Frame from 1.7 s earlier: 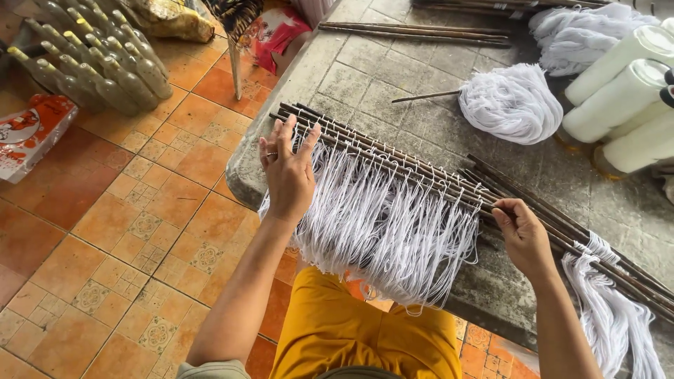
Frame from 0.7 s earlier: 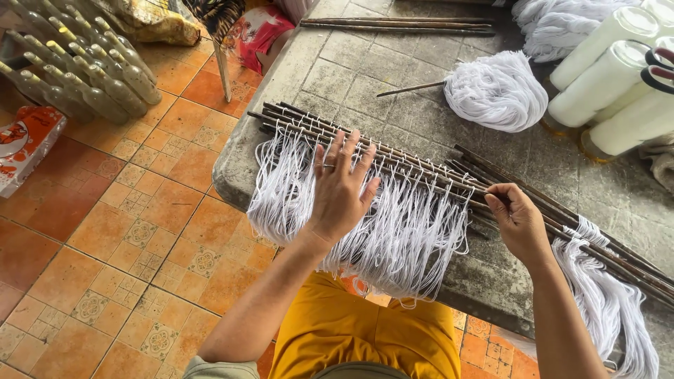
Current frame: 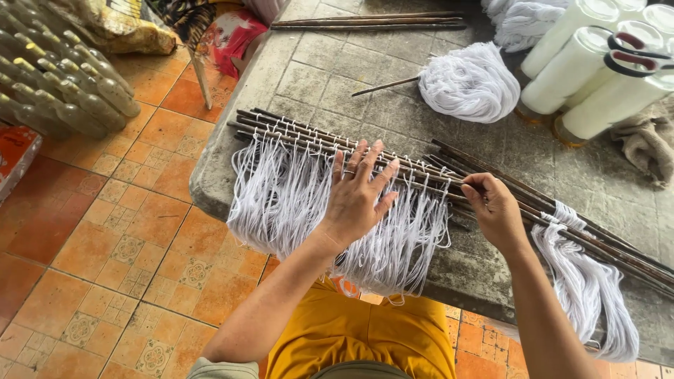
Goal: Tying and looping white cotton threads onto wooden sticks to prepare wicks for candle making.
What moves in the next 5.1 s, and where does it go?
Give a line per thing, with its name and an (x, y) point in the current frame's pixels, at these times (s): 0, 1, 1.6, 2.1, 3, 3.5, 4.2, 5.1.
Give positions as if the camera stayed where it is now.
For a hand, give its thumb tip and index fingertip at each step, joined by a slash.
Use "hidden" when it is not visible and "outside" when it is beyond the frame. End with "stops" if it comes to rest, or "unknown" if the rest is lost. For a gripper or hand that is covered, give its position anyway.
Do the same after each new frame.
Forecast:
dark wooden stick with white thread loops: hidden hidden outside (608, 273) (225, 167) (221, 114) (242, 132) (278, 158)
left hand: (396, 191)/(398, 165) (534, 206)/(554, 208) (578, 211)/(596, 211) (638, 301)/(668, 307) (359, 233)/(358, 184) (361, 286)/(352, 247) (388, 240)/(393, 232) (379, 227)/(389, 236)
right hand: (464, 189)/(464, 184) (601, 313)/(598, 304) (665, 307)/outside outside (426, 246)/(422, 230) (398, 220)/(415, 221) (410, 233)/(411, 224) (424, 230)/(433, 243)

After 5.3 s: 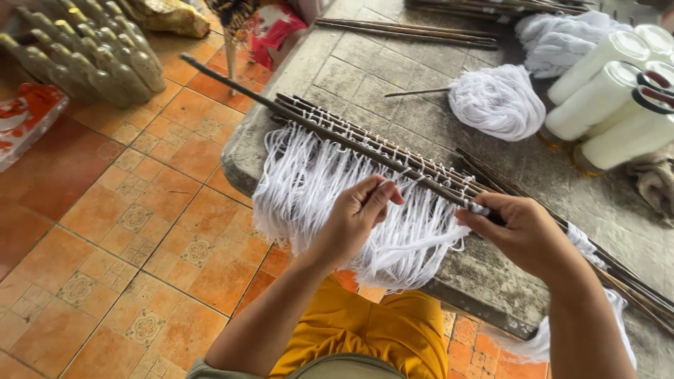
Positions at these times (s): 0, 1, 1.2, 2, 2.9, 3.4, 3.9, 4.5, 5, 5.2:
dark wooden stick with white thread loops: (337, 137) (402, 172) (406, 173) (414, 176) (326, 135) (349, 109) (333, 128) (342, 137) (347, 124) (339, 137)
left hand: (389, 192)/(400, 208) (307, 168)/(298, 144) (282, 151)/(272, 129) (286, 153)/(276, 126) (440, 229)/(447, 220) (447, 237)/(442, 235) (390, 192)/(390, 195) (397, 200)/(393, 181) (403, 217)/(406, 217) (397, 199)/(413, 214)
right hand: (459, 219)/(469, 234) (507, 247)/(503, 247) (508, 248)/(504, 248) (515, 252)/(513, 248) (468, 235)/(472, 232) (453, 233)/(450, 219) (456, 239)/(456, 238) (460, 233)/(459, 233) (459, 226)/(461, 229) (453, 232)/(453, 229)

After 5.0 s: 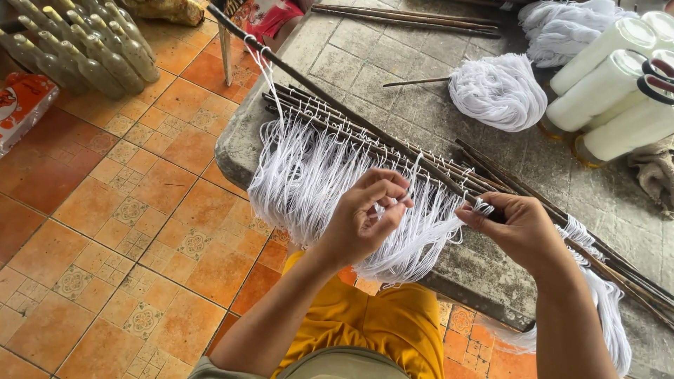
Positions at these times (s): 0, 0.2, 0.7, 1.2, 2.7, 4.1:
dark wooden stick with white thread loops: (345, 113) (337, 125) (351, 145) (385, 162) (335, 128) (356, 149)
left hand: (403, 209)/(406, 209) (397, 190)/(413, 206) (390, 189)/(376, 159) (306, 145)/(300, 123) (409, 210)/(414, 210) (307, 151)/(300, 134)
right hand: (460, 218)/(461, 221) (454, 224)/(454, 221) (460, 226)/(460, 227) (479, 242)/(475, 242) (455, 225)/(455, 223) (465, 234)/(464, 231)

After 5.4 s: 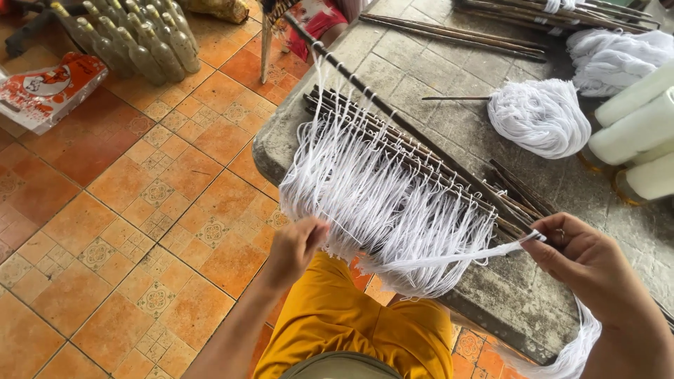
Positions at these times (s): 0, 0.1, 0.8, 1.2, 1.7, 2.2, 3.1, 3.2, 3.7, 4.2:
dark wooden stick with white thread loops: (416, 134) (409, 128) (388, 132) (384, 123) (377, 129) (381, 119) (383, 118) (376, 120) (388, 122) (386, 118)
left hand: (326, 228)/(321, 241) (314, 257)/(309, 270) outside (491, 249)/(487, 230) (469, 224)/(472, 225) (486, 245)/(478, 246) (478, 242)/(474, 238) (468, 232)/(470, 230) (458, 226)/(459, 223) (471, 230)/(474, 225)
right hand: (527, 248)/(527, 238) (524, 244)/(522, 237) (500, 244)/(501, 235) (506, 244)/(507, 236) (495, 247)/(498, 245) (495, 241)/(494, 226) (496, 247)/(492, 238) (498, 247)/(492, 235) (487, 242)/(488, 245) (494, 239)/(486, 246)

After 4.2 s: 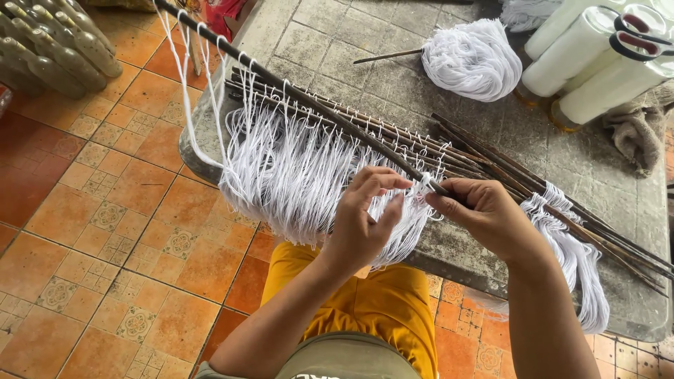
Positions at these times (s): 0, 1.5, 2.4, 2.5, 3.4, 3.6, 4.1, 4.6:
dark wooden stick with white thread loops: (295, 94) (329, 123) (286, 122) (280, 122) (280, 96) (284, 91) (278, 95) (297, 115)
left hand: (406, 195)/(408, 189) (280, 130)/(267, 114) (380, 186)/(383, 184) (376, 185)/(380, 184) (410, 213)/(408, 203) (391, 198)/(392, 177) (391, 186)/(390, 192) (345, 168)/(351, 169)
right hand: (429, 200)/(424, 207) (442, 210)/(443, 212) (421, 206)/(423, 212) (418, 207)/(419, 213) (410, 195)/(410, 199) (413, 196)/(421, 204) (412, 193)/(409, 185) (417, 196)/(421, 198)

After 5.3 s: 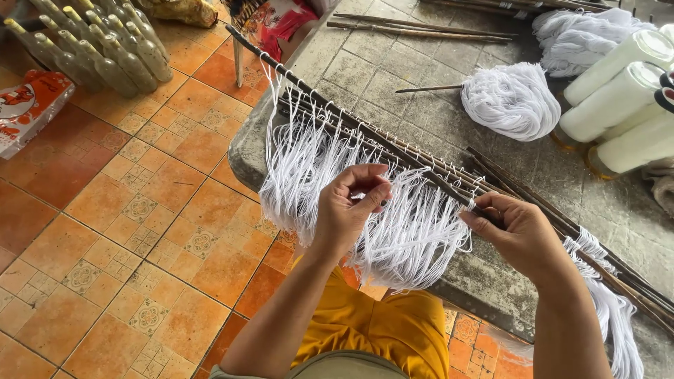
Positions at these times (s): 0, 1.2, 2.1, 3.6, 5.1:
dark wooden stick with white thread loops: (358, 125) (354, 142) (353, 168) (346, 124) (344, 138)
left hand: (386, 192)/(385, 175) (385, 193)/(396, 203) (371, 185)/(402, 190) (416, 239)/(413, 208) (419, 220)/(422, 223)
right hand: (461, 220)/(468, 224) (462, 224)/(466, 229) (457, 235)/(459, 238) (453, 231)/(456, 236) (459, 231)/(457, 232)

